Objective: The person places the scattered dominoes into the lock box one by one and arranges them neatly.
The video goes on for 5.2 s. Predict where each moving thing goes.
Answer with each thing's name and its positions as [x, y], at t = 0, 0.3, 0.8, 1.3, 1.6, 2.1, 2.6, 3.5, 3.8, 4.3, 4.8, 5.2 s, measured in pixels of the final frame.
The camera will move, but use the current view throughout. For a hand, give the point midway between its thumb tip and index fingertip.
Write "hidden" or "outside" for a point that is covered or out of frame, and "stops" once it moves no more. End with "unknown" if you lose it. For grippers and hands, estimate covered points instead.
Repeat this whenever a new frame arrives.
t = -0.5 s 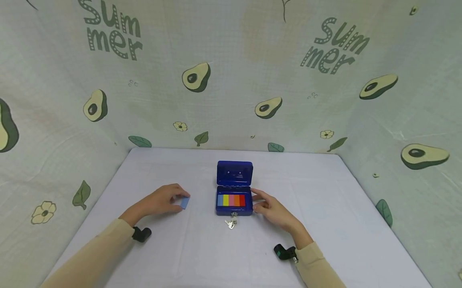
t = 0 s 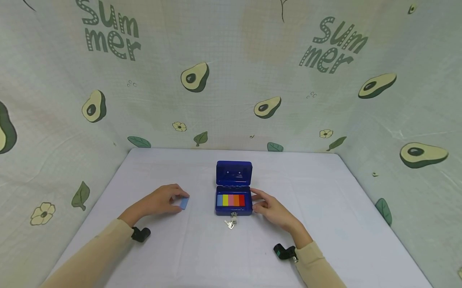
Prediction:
light blue domino: [183, 203] [183, 204] [184, 203] [185, 203] [190, 200] [205, 194] [222, 192] [239, 196] [243, 198] [245, 199] stops
left hand: [184, 206] [183, 206] [184, 206] [186, 205] [191, 202] [206, 197] [224, 195] [242, 199] [245, 201] [248, 201] stops

